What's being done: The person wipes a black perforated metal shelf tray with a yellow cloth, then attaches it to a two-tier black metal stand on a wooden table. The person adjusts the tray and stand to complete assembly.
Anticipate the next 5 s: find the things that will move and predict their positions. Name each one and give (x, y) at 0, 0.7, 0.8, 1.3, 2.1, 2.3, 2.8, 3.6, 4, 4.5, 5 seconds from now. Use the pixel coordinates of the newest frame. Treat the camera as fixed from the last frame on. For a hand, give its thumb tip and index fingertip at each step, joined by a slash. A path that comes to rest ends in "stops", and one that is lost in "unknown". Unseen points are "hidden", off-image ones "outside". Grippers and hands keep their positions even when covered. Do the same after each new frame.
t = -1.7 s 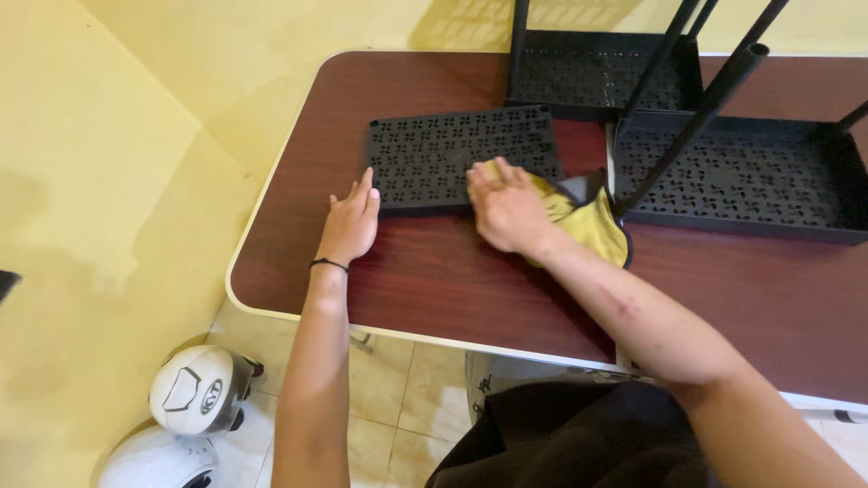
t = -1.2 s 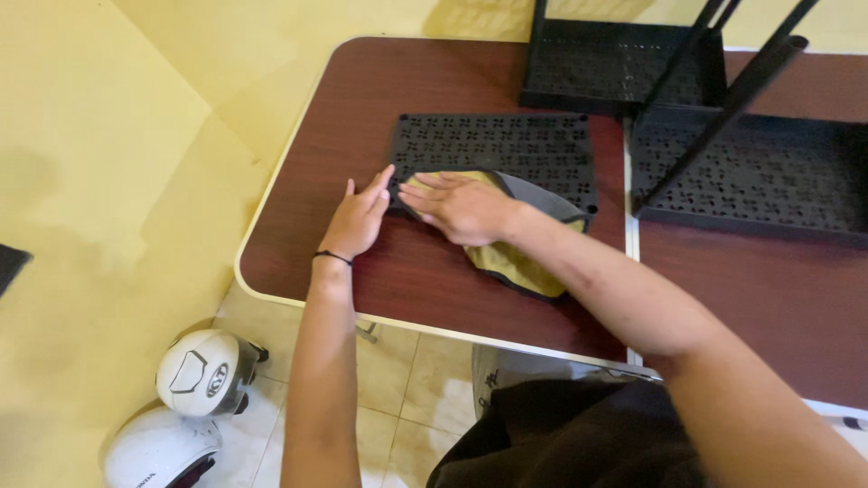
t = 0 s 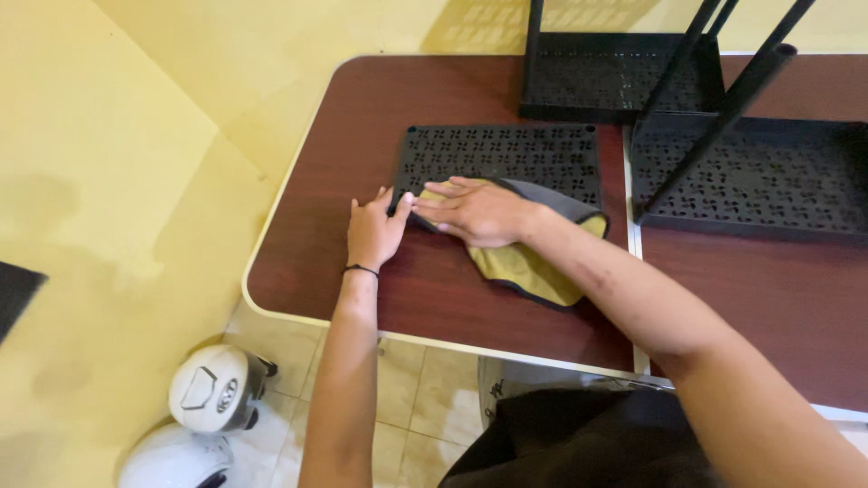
black perforated shelf tray: (499, 172) (504, 175) (501, 182) (498, 182) (489, 184) (484, 182) (491, 184) (482, 174) (491, 140) (481, 148) (472, 154)
yellow cloth with dark trim: (526, 241) (598, 257) (595, 264) (590, 246) (583, 222) (577, 231) (584, 221) (586, 236) (580, 198) (516, 172) (544, 150)
left hand: (403, 198)/(398, 188) (407, 184)/(385, 165) (446, 167)/(403, 145) (499, 171)/(447, 142) (517, 194)/(486, 145) (513, 190)/(478, 145) (522, 191)/(482, 147) (441, 154)/(374, 140) (390, 141)/(345, 125) (377, 154)/(372, 137) (357, 151)/(361, 138)
right hand: (443, 233)/(417, 210) (533, 235)/(510, 205) (527, 236)/(509, 215) (549, 178)/(568, 140) (537, 149)/(583, 110) (547, 198)/(596, 164) (552, 149)/(597, 122) (574, 156)/(593, 133) (634, 101)/(645, 69) (450, 154)/(442, 121) (520, 95)/(523, 69)

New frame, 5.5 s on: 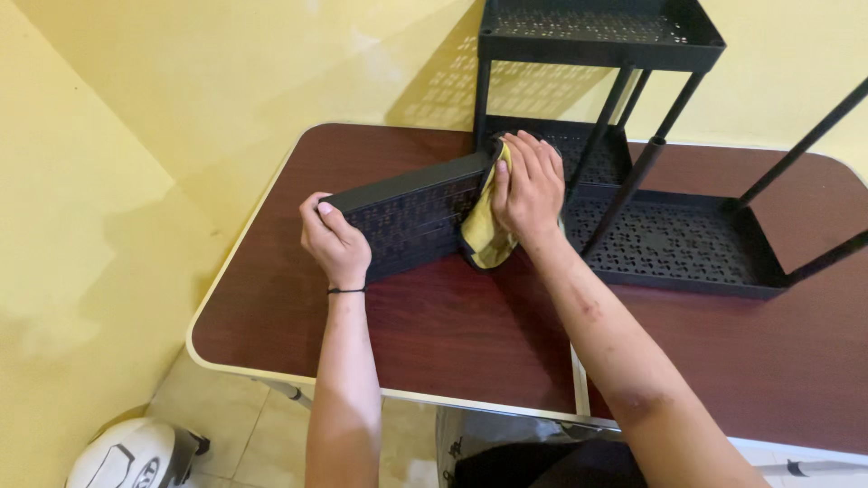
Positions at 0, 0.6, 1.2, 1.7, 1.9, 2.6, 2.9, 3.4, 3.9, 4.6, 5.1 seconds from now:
black perforated shelf tray: (427, 209) (428, 218) (429, 216) (421, 212) (419, 208) (470, 126) (687, 76) (819, 60) (823, 90) (825, 109) (823, 95)
yellow cloth with dark trim: (496, 206) (494, 214) (494, 215) (477, 225) (498, 261) (540, 255) stops
left hand: (324, 203)/(329, 195) (320, 205)/(326, 199) (319, 206)/(326, 200) (317, 210)/(320, 203) (314, 207)/(315, 205) (301, 176)/(309, 168) (537, 88)/(515, 62) (676, 134)/(643, 67) (691, 150)/(679, 73) (690, 151)/(671, 85) (687, 142)/(653, 83)
right hand: (500, 153)/(502, 134) (497, 154)/(500, 136) (501, 183)/(510, 151) (470, 224)/(457, 188) (507, 263)/(517, 227) (578, 131)/(594, 47) (817, 87)/(840, 31) outside outside outside outside

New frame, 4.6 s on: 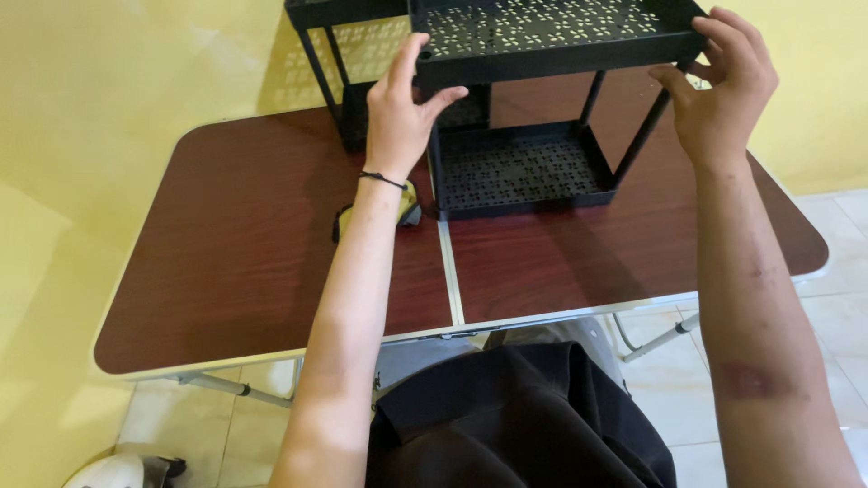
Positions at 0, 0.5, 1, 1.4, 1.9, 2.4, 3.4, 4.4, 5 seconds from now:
black perforated shelf tray: (559, 30) (549, 18) (537, 15) (530, 42) (535, 46) (533, 49) (583, 78) (708, 37) outside
black stand base with four poles: (523, 168) (523, 168) (523, 168) (523, 168) (523, 168) (523, 168) (553, 221) (632, 223) (573, 167)
left hand: (466, 92)/(421, 35) (451, 85)/(409, 35) (546, 56)/(517, 5) (693, 15)/outside (639, 65)/(646, 33) (633, 71)/(640, 43) (661, 149)/(707, 119) (668, 161)/(697, 143) (623, 49)/(604, 59)
right hand: (658, 70)/(697, 26) (665, 72)/(706, 28) (644, 89)/(695, 34) (651, 81)/(695, 55) (645, 71)/(703, 62) (642, 78)/(684, 62) (798, 58)/(775, 40) (785, 123)/(855, 99) (658, 77)/(710, 52)

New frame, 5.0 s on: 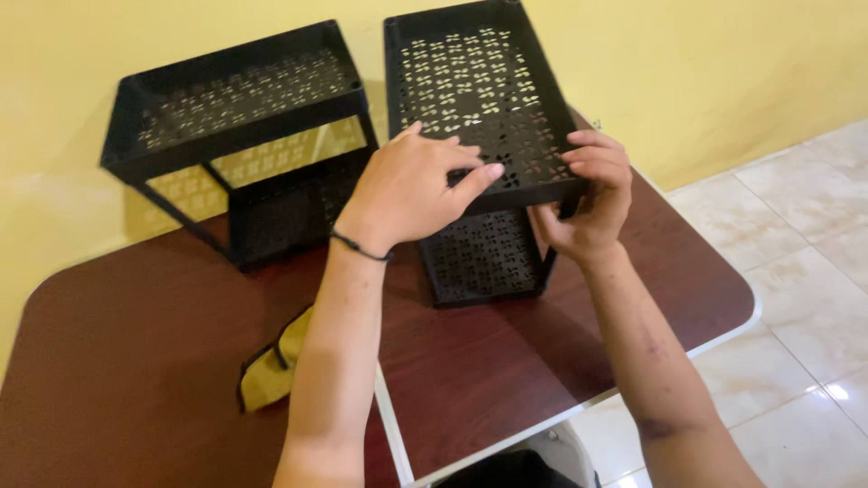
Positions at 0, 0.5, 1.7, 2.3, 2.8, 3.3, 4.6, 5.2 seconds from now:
black perforated shelf tray: (475, 106) (470, 110) (492, 135) (494, 122) (531, 84) (522, 92) (525, 98) (534, 147)
black stand base with four poles: (481, 251) (475, 246) (466, 273) (496, 257) (508, 214) (514, 217) (531, 215) (506, 268)
left hand: (496, 173)/(482, 171) (483, 177)/(477, 176) (417, 168)/(412, 185) (506, 231)/(497, 205) (454, 155)/(451, 108) (554, 86)/(496, 134) (610, 133)/(576, 85) (575, 188)/(547, 171)
right hand: (540, 182)/(581, 169) (530, 178)/(573, 175) (494, 263)/(523, 241) (616, 116)/(638, 50) (636, 123)/(672, 89) (618, 148)/(659, 107) (611, 156)/(656, 151) (547, 249)/(569, 250)

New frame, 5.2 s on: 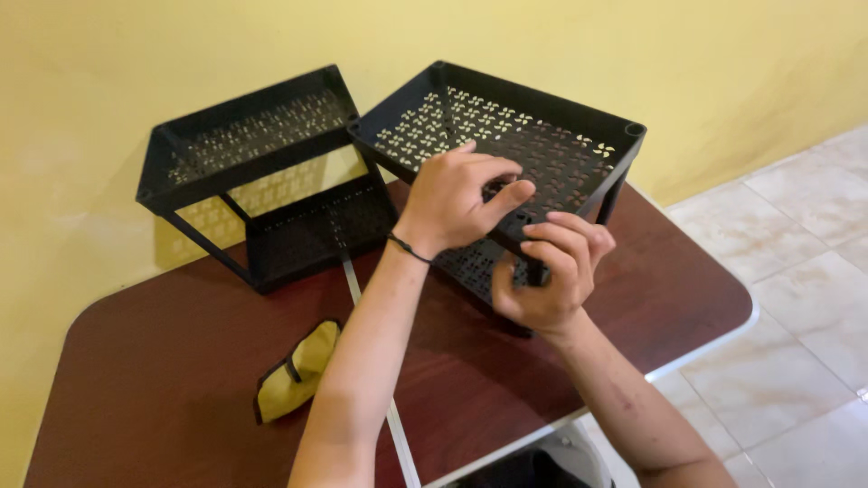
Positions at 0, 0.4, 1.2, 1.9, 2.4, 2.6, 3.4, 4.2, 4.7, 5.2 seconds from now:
black perforated shelf tray: (499, 156) (499, 163) (453, 144) (450, 135) (450, 138) (450, 137) (452, 139) (451, 135) (453, 128) (470, 164)
black stand base with four poles: (486, 268) (502, 287) (476, 274) (466, 259) (466, 262) (464, 263) (464, 263) (460, 261) (460, 252) (458, 293)
left hand: (537, 190)/(517, 178) (521, 227)/(512, 204) (447, 215)/(427, 207) (405, 201)/(404, 225) (406, 201)/(402, 224) (406, 197)/(402, 223) (409, 196)/(403, 221) (408, 195)/(399, 221) (408, 197)/(398, 222) (386, 200)/(384, 178)
right hand: (519, 248)/(535, 246) (623, 182)/(635, 141) (498, 229)/(535, 179) (501, 222)/(545, 188) (550, 181)/(549, 190) (547, 181)/(559, 152) (553, 173)/(551, 175) (508, 208)/(538, 174) (523, 194)/(542, 177) (531, 233)/(524, 228)

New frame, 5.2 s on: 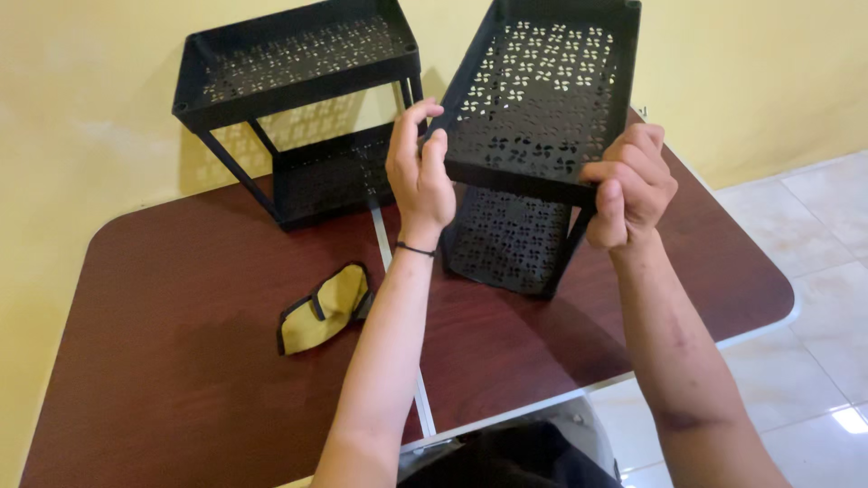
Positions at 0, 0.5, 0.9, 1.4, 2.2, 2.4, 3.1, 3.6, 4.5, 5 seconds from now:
black perforated shelf tray: (538, 98) (537, 80) (551, 107) (539, 115) (612, 80) (620, 83) (603, 75) (606, 67) (579, 70) (584, 62)
black stand base with four poles: (506, 240) (509, 225) (500, 250) (518, 244) (568, 203) (571, 202) (558, 173) (562, 168) (568, 201) (584, 195)
left hand: (436, 133)/(437, 109) (425, 135)/(428, 109) (501, 231)/(474, 193) (444, 231)/(453, 197) (455, 118)/(442, 87) (464, 96)/(463, 77) (475, 79)/(473, 121) (478, 77)/(472, 116) (568, 200)/(576, 159) (588, 146)/(573, 158)
right hand: (601, 178)/(587, 175) (598, 169)/(584, 167) (548, 181)/(543, 191) (589, 115)/(584, 119) (740, 129)/(765, 118) (767, 117)/(760, 122) (766, 126)/(745, 137) (770, 121)/(751, 137) (716, 88)/(701, 100) (725, 113)/(697, 136)

